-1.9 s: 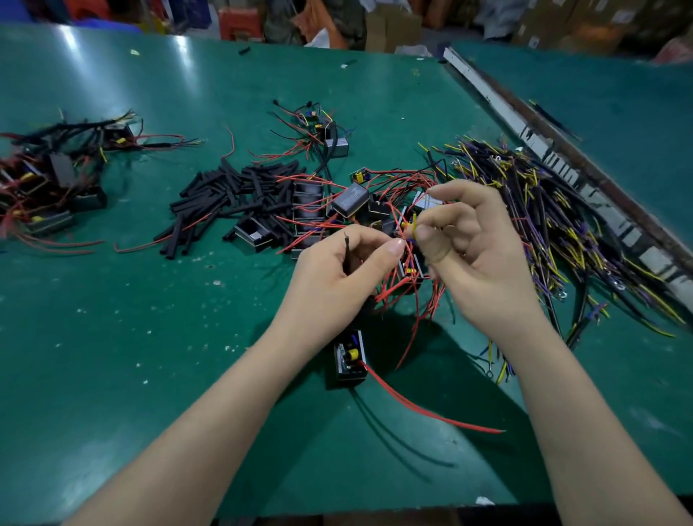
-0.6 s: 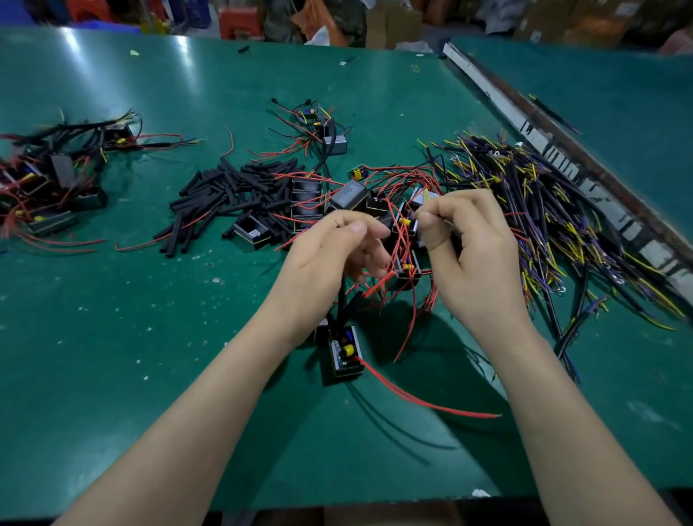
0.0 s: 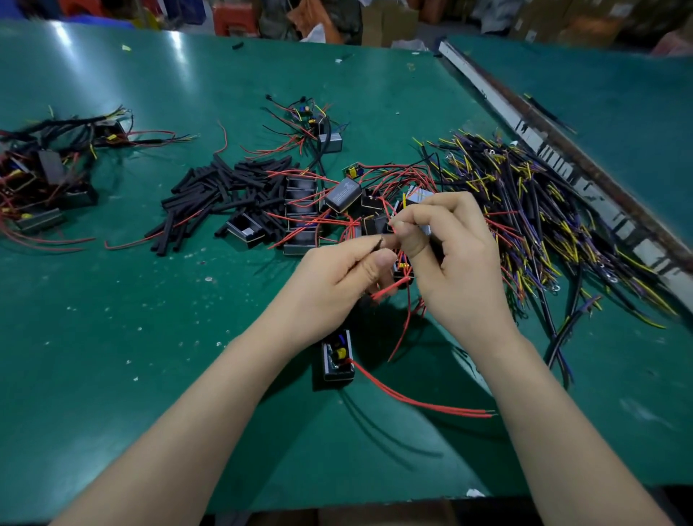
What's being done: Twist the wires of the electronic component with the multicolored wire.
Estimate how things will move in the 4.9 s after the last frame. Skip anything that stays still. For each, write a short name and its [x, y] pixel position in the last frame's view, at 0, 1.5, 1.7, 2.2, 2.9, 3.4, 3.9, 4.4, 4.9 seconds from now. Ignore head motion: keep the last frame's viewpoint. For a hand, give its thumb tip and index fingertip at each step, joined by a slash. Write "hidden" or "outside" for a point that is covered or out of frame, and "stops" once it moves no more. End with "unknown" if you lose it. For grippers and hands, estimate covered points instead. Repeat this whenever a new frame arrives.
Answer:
black electronic component assembly with red wires: [338, 355] [337, 353] [338, 353] [307, 375] [308, 364] [318, 364] [311, 376] [318, 368] [331, 367]
black-sleeved yellow and purple wire: [398, 213] [394, 216] [394, 217] [383, 235] [381, 229] [416, 254] [423, 250] [406, 218] [396, 225]
left hand: [391, 250]/[409, 243] [378, 242]/[382, 232] [374, 236]/[384, 232] [373, 263]/[378, 266] [370, 252]/[375, 254] [371, 241]/[374, 245] [376, 258]/[381, 261] [387, 249]/[388, 253] [370, 234]/[376, 240]
right hand: [408, 221]/[400, 220] [398, 229]/[393, 227] [400, 228]/[392, 227] [391, 244]/[384, 242] [390, 247]/[375, 232] [386, 248]/[394, 205] [385, 239]/[393, 205] [402, 213]/[381, 236] [380, 237]/[383, 235]

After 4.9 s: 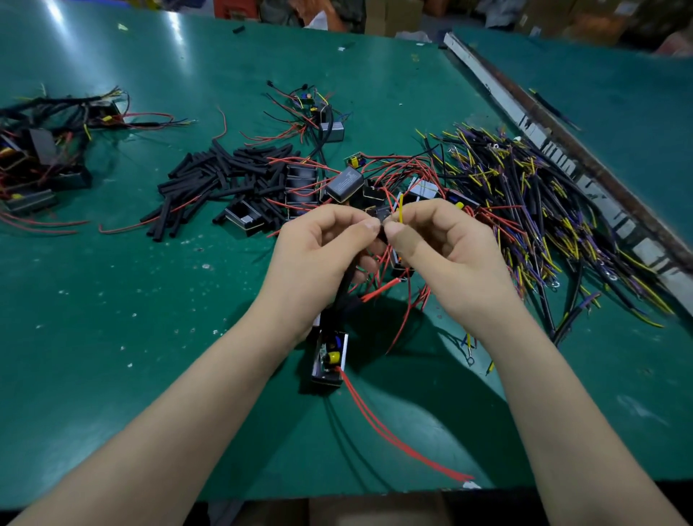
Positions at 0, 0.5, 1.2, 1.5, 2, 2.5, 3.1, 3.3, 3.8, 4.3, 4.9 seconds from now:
black electronic component assembly with red wires: [330, 357] [332, 360] [329, 356] [333, 360] [316, 373] [336, 365] [347, 358] [348, 359] [322, 368] [331, 365] [328, 366]
black-sleeved yellow and purple wire: [401, 215] [415, 212] [404, 225] [405, 222] [409, 228] [439, 290] [390, 226] [390, 229] [419, 228] [464, 293] [457, 296]
left hand: [374, 224]/[379, 229] [386, 248]/[391, 244] [381, 241]/[399, 247] [378, 227]/[393, 232] [407, 260]/[403, 275] [391, 243]/[395, 252] [369, 223]/[371, 226] [366, 220]/[370, 224] [400, 253]/[398, 262] [395, 249]/[402, 253] [400, 254]/[401, 260]
right hand: [384, 227]/[387, 225] [400, 225]/[402, 219] [395, 240]/[395, 236] [396, 239]/[396, 233] [398, 243]/[396, 233] [405, 230]/[394, 222] [376, 234]/[386, 227] [379, 233]/[379, 224] [401, 238]/[407, 228] [412, 225]/[412, 216] [402, 232]/[409, 227]

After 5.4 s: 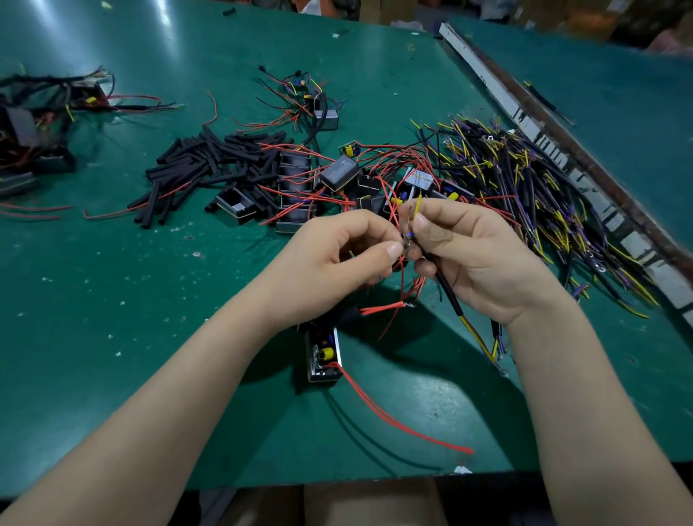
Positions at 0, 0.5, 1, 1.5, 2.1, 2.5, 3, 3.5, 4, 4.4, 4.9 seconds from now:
black electronic component assembly with red wires: [324, 355] [330, 353] [347, 344] [345, 348] [338, 347] [348, 338] [340, 327] [340, 330] [332, 334] stops
black-sleeved yellow and purple wire: [447, 289] [436, 290] [431, 294] [442, 338] [471, 325] [461, 284] [411, 200] [409, 198] [395, 205] [389, 218] [416, 309]
left hand: [401, 246]/[403, 252] [397, 243]/[402, 247] [386, 224]/[392, 224] [368, 222]/[367, 230] [375, 227]/[367, 226] [410, 268]/[407, 273] [380, 226]/[385, 230] [381, 225]/[389, 217] [382, 215]/[391, 214] [369, 213]/[375, 207] [366, 217]/[372, 211]
right hand: [416, 226]/[396, 216] [407, 224]/[395, 216] [391, 218]/[388, 210] [380, 221]/[379, 218] [391, 220]/[393, 209] [410, 203]/[412, 199] [405, 205]/[410, 196] [402, 207]/[417, 186] [389, 215]/[409, 188] [392, 214]/[372, 199] [376, 232]/[376, 223]

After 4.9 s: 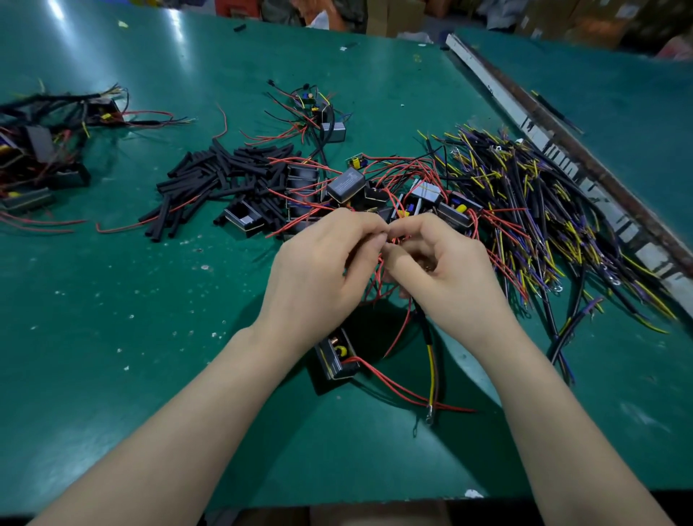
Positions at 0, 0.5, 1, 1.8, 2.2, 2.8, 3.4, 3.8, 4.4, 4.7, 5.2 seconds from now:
black electronic component assembly with red wires: [338, 354] [343, 362] [347, 357] [352, 353] [356, 347] [356, 349] [355, 357] [356, 355] [351, 350] [342, 353] [333, 350]
black-sleeved yellow and purple wire: [424, 325] [408, 261] [412, 254] [417, 248] [414, 239] [413, 241] [419, 260] [414, 247] [413, 251] [441, 351] [418, 314]
left hand: [373, 231]/[379, 226] [368, 233]/[368, 236] [370, 227]/[369, 229] [392, 243]/[388, 237] [383, 237]/[384, 213] [383, 229]/[402, 207] [374, 212]/[379, 222] [375, 229]/[388, 216] [363, 228]/[373, 222] [362, 233]/[377, 230] [370, 236]/[378, 231]
right hand: [384, 246]/[383, 238] [388, 250]/[377, 234] [392, 241]/[395, 221] [395, 241]/[400, 215] [392, 230]/[405, 213] [390, 240]/[402, 217] [385, 243]/[398, 210] [390, 238]/[408, 205] [386, 240]/[397, 211] [388, 246]/[372, 220] [392, 233]/[373, 231]

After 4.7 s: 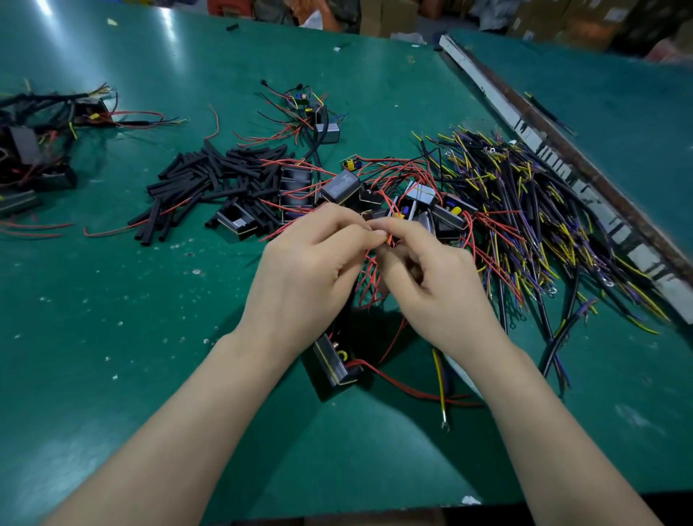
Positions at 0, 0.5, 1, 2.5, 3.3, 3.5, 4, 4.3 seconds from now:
black electronic component assembly with red wires: [337, 359] [328, 356] [335, 359] [337, 364] [332, 364] [325, 367] [315, 368] [311, 371]
black-sleeved yellow and purple wire: [436, 356] [413, 318] [423, 321] [409, 256] [388, 266] [397, 273] [413, 253] [426, 259]
left hand: [356, 237]/[372, 234] [364, 240]/[372, 234] [364, 242]/[366, 247] [371, 240]/[377, 251] [349, 227]/[346, 237] [349, 233]/[350, 246] [361, 243]/[361, 255] [370, 249]/[369, 257]
right hand: [383, 250]/[366, 223] [386, 237]/[367, 234] [388, 237]/[374, 228] [387, 243]/[373, 221] [366, 261]/[365, 215] [367, 262]/[375, 228] [394, 240]/[387, 229] [388, 247]/[385, 240]

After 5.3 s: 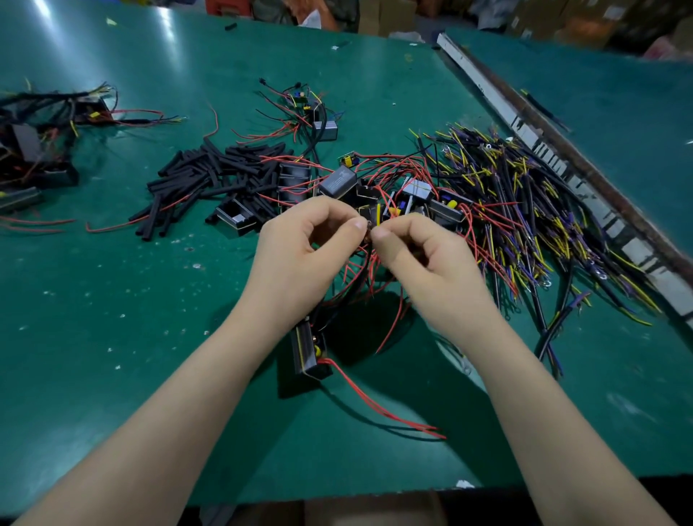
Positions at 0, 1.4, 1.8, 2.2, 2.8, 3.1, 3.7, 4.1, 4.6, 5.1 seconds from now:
black electronic component assembly with red wires: [311, 349] [287, 353] [305, 355] [333, 348] [333, 349] [338, 347] [336, 351] [328, 348] [323, 343] [339, 343]
black-sleeved yellow and purple wire: [378, 217] [392, 241] [369, 222] [401, 204] [413, 202] [412, 206] [412, 208] [436, 201] [432, 221] [454, 210]
left hand: [362, 222]/[366, 230] [365, 241]/[364, 258] [367, 236]/[369, 248] [373, 222]/[381, 231] [370, 220]/[382, 227] [361, 216]/[371, 222] [392, 232]/[392, 241] [378, 225]/[378, 235] [352, 206]/[358, 214] [364, 209]/[378, 235]
right hand: [374, 232]/[369, 247] [406, 212]/[402, 198] [383, 230]/[382, 251] [407, 218]/[394, 225] [388, 224]/[376, 237] [383, 217]/[364, 237] [397, 216]/[396, 225] [389, 216]/[400, 227] [371, 222]/[372, 228] [397, 207]/[396, 215]

